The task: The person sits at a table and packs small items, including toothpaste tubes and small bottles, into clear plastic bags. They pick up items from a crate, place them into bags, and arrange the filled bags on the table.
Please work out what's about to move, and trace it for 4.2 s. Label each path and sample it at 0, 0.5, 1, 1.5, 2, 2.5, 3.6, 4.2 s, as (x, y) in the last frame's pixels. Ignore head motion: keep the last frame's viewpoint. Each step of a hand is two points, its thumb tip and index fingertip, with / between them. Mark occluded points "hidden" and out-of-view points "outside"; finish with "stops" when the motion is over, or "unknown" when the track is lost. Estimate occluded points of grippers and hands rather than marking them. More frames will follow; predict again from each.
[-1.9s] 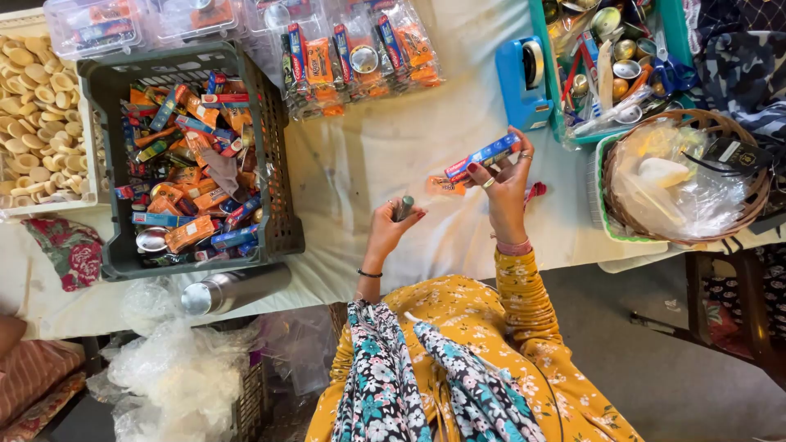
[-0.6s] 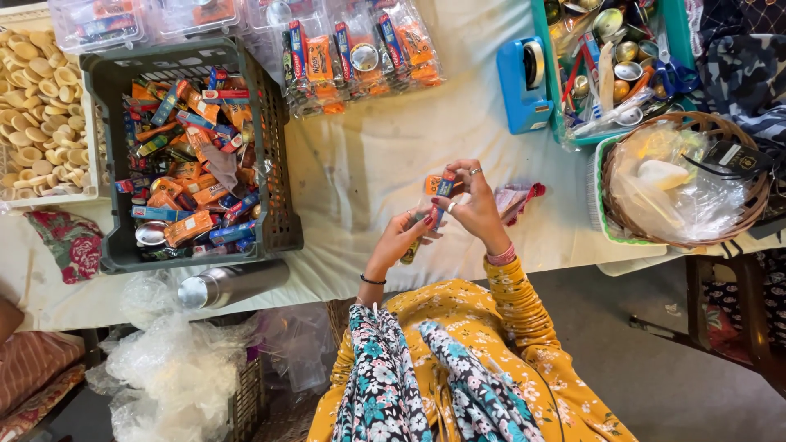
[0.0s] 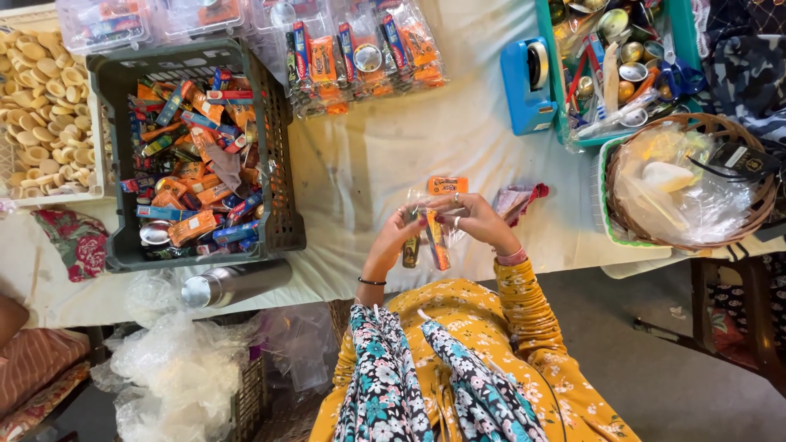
blue and red toothpaste box: (436, 239) (416, 212) (406, 214) (408, 202) (396, 196) (406, 205) (414, 194) (423, 192)
small dark green bottle: (411, 246) (392, 222) (394, 219) (397, 213) (385, 206) (388, 208) (399, 198) (410, 192)
orange soap packet: (447, 185) (447, 185) (447, 185) (447, 185) (451, 191) (469, 151) (435, 201) (441, 192)
small clear plastic bag: (425, 223) (407, 203) (404, 207) (414, 196) (402, 190) (400, 201) (417, 193) (425, 192)
left hand: (420, 214)/(425, 203) (397, 205)/(393, 191) (401, 215)/(408, 194) (409, 210)/(409, 189) (393, 201)/(395, 187) (401, 203)/(404, 191) (388, 190)/(403, 180) (395, 194)/(398, 185)
right hand: (447, 223)/(432, 209) (436, 229)/(427, 221) (434, 228)/(431, 222) (425, 232)/(433, 225) (460, 188)/(470, 169) (475, 160)/(486, 145) (451, 188)/(445, 185) (456, 191)/(452, 186)

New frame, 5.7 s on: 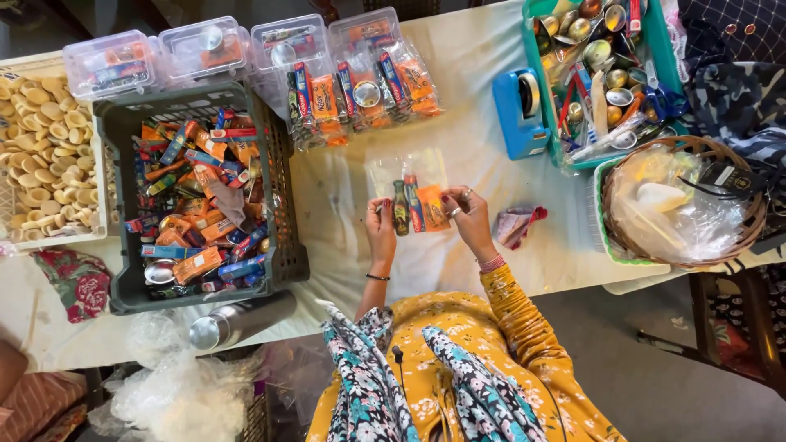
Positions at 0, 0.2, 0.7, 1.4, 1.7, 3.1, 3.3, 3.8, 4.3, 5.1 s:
blue and red toothpaste box: (415, 203) (406, 195) (401, 201) (337, 192) (336, 180) stops
small dark green bottle: (400, 209) (393, 203) (386, 202) (327, 196) (325, 183) stops
orange soap packet: (432, 207) (424, 198) (421, 201) (354, 196) (352, 184) stops
small clear plastic bag: (411, 193) (402, 184) (401, 190) (339, 188) (337, 177) stops
left hand: (387, 204)/(392, 203) (376, 198)/(379, 195) (397, 214)/(389, 196) (351, 207)/(336, 195) (349, 200)/(307, 199) (442, 285)/(433, 254) (446, 281)/(436, 254) (360, 276)/(359, 270) (217, 265)/(212, 245) (241, 176)/(222, 133)
right hand: (447, 198)/(445, 196) (438, 206)/(435, 200) (435, 208)/(434, 206) (438, 246)/(438, 226) (442, 247)/(442, 230) (571, 210)/(574, 200) (612, 202)/(612, 194) (484, 222)/(484, 208) (428, 267)/(424, 256) (415, 275)/(414, 261)

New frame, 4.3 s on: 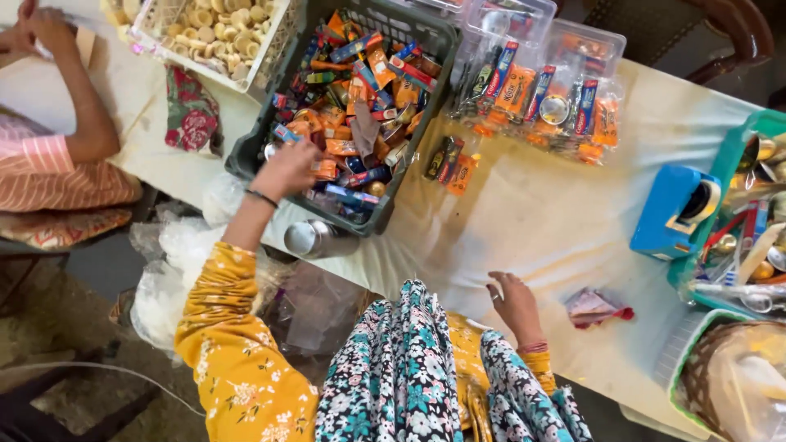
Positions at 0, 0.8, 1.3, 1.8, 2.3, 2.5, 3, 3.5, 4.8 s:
blue and red toothpaste box: hidden hidden hidden (370, 91) (518, 227) (527, 249) (521, 228) (521, 221) (514, 208)
small dark green bottle: hidden hidden hidden hidden (567, 271) (574, 297) (566, 251) stops
orange soap packet: hidden hidden hidden hidden (499, 269) (509, 288) (515, 245) stops
left hand: (316, 173)/(323, 153) (371, 102)/(381, 53) (331, 78)/(327, 69) (374, 115)/(359, 101) (526, 244)/(513, 249) (534, 269)/(519, 269) (501, 272)/(485, 241) (530, 258)/(535, 234) (505, 217)/(517, 205)
right hand: (488, 287)/(490, 275) (472, 288)/(479, 275) (470, 282)/(476, 268) (475, 285)/(481, 271) (513, 316)/(519, 301) (534, 341)/(541, 327) (529, 345)/(535, 330) (490, 318)/(515, 283) (506, 287)/(522, 279)

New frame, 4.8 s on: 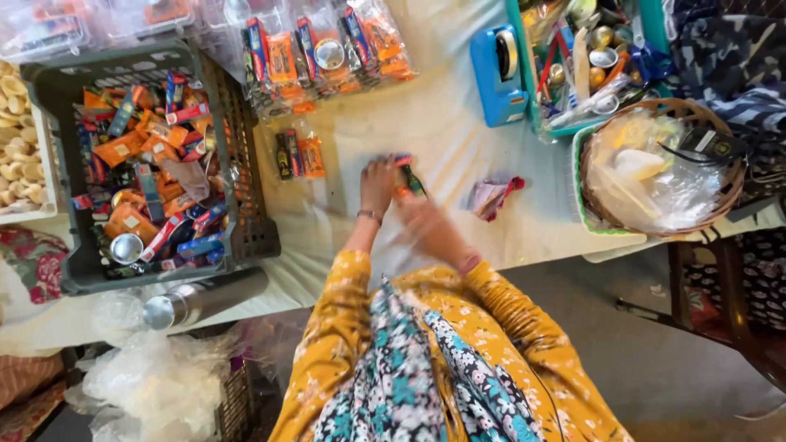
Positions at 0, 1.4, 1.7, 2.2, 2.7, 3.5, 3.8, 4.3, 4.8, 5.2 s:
blue and red toothpaste box: (395, 161) (429, 201) (416, 164) (414, 170) (404, 172) (417, 198) (418, 197) (432, 193) (425, 170) (371, 175)
pink and maroon cloth rag: (494, 198) (441, 171) (399, 186) (404, 184) (392, 191) (437, 165) (437, 169) (440, 164) (426, 178) (431, 208)
left hand: (389, 174)/(392, 158) (421, 215)/(417, 212) (410, 198)/(413, 211) (404, 200)/(414, 221) (382, 199)/(402, 225) (421, 217)/(406, 203) (426, 214)/(412, 206) (426, 211)/(427, 223) (425, 201)/(430, 223) (379, 193)/(392, 212)
right hand: (419, 235)/(425, 220) (449, 153)/(434, 148) (421, 176)/(410, 171) (419, 167)/(409, 167) (402, 182)/(394, 173) (443, 162)/(429, 158) (442, 161)/(426, 165) (446, 158)/(434, 163) (434, 165)/(419, 170) (443, 189)/(430, 191)

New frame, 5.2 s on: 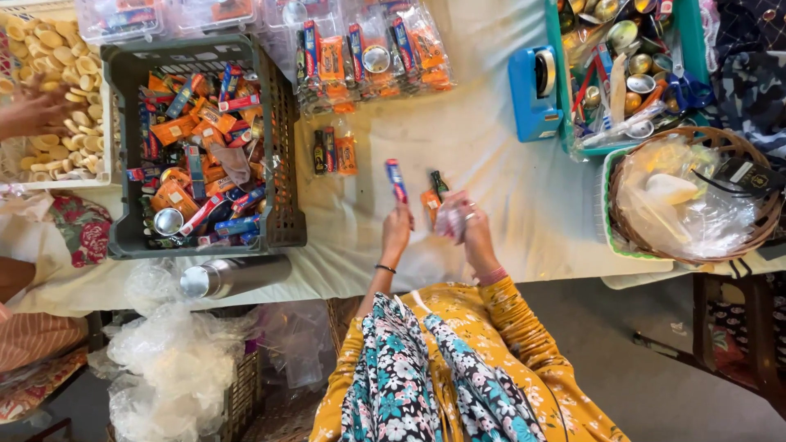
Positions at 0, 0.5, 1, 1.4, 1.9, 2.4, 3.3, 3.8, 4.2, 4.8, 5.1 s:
blue and red toothpaste box: (398, 183) (375, 195) stops
small dark green bottle: (440, 187) (440, 187) (440, 187) (484, 180) (463, 175) (473, 216) (448, 219) (417, 201) (417, 208) (425, 200) (418, 201)
orange soap packet: (431, 205) (431, 205) (447, 183) (460, 180) (435, 187) (412, 194) stops
pink and maroon cloth rag: (452, 219) (501, 218) (500, 222) (508, 223) (507, 227) (457, 216) (444, 199) (412, 192) (426, 187) (447, 186) (441, 206)
left hand: (403, 201)/(414, 221) (430, 220)/(415, 231) (468, 207)/(453, 179) (488, 196)/(463, 180) (460, 186)/(437, 176) (451, 232)/(447, 223) (430, 231)/(432, 224) (421, 221)/(414, 208) (425, 221)/(415, 202) (418, 225)/(416, 208) (416, 235)/(419, 221)
right hand: (466, 202)/(453, 203) (525, 208)/(515, 199) (525, 218)/(515, 208) (537, 220)/(528, 208) (529, 221)/(517, 214) (474, 206)/(458, 205) (463, 188)/(458, 175) (429, 211)/(428, 196) (436, 215)/(435, 205) (477, 199)/(471, 198) (479, 201)/(469, 207)

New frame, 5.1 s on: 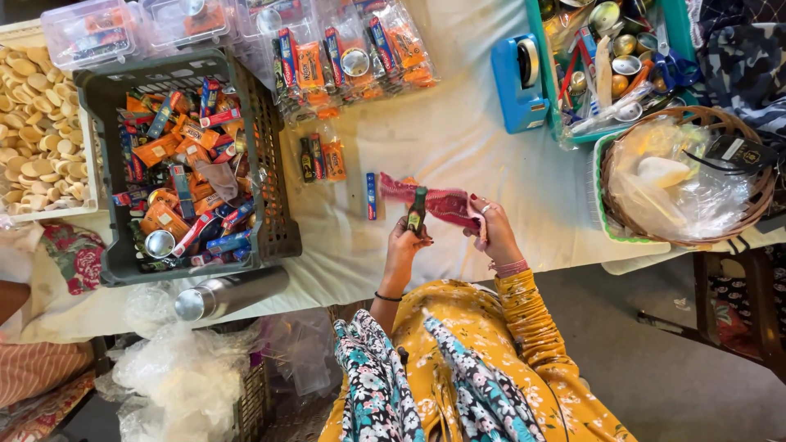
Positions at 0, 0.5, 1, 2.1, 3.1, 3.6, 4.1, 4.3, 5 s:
small dark green bottle: (418, 210) (415, 240) (420, 232) (386, 222) (393, 212) (425, 218) (416, 215) (440, 220) (427, 208)
pink and maroon cloth rag: (440, 205) (455, 213) (426, 213) (417, 234) (436, 209) (419, 216) (429, 223) (424, 214) (415, 218)
left hand: (416, 236)/(418, 222) (430, 233)/(416, 232) (432, 235)/(421, 230) (396, 226)/(386, 211) (400, 228)/(402, 228) (438, 244)/(420, 227) (437, 238)/(433, 226) (445, 246)/(433, 232) (432, 239)/(423, 226)
right hand: (477, 197)/(467, 203) (476, 202)/(463, 205) (462, 199)/(439, 207) (433, 224)/(431, 216) (448, 204)/(447, 206) (432, 213)/(436, 196) (435, 223)/(430, 210) (445, 212)/(443, 199) (435, 216)/(435, 206)

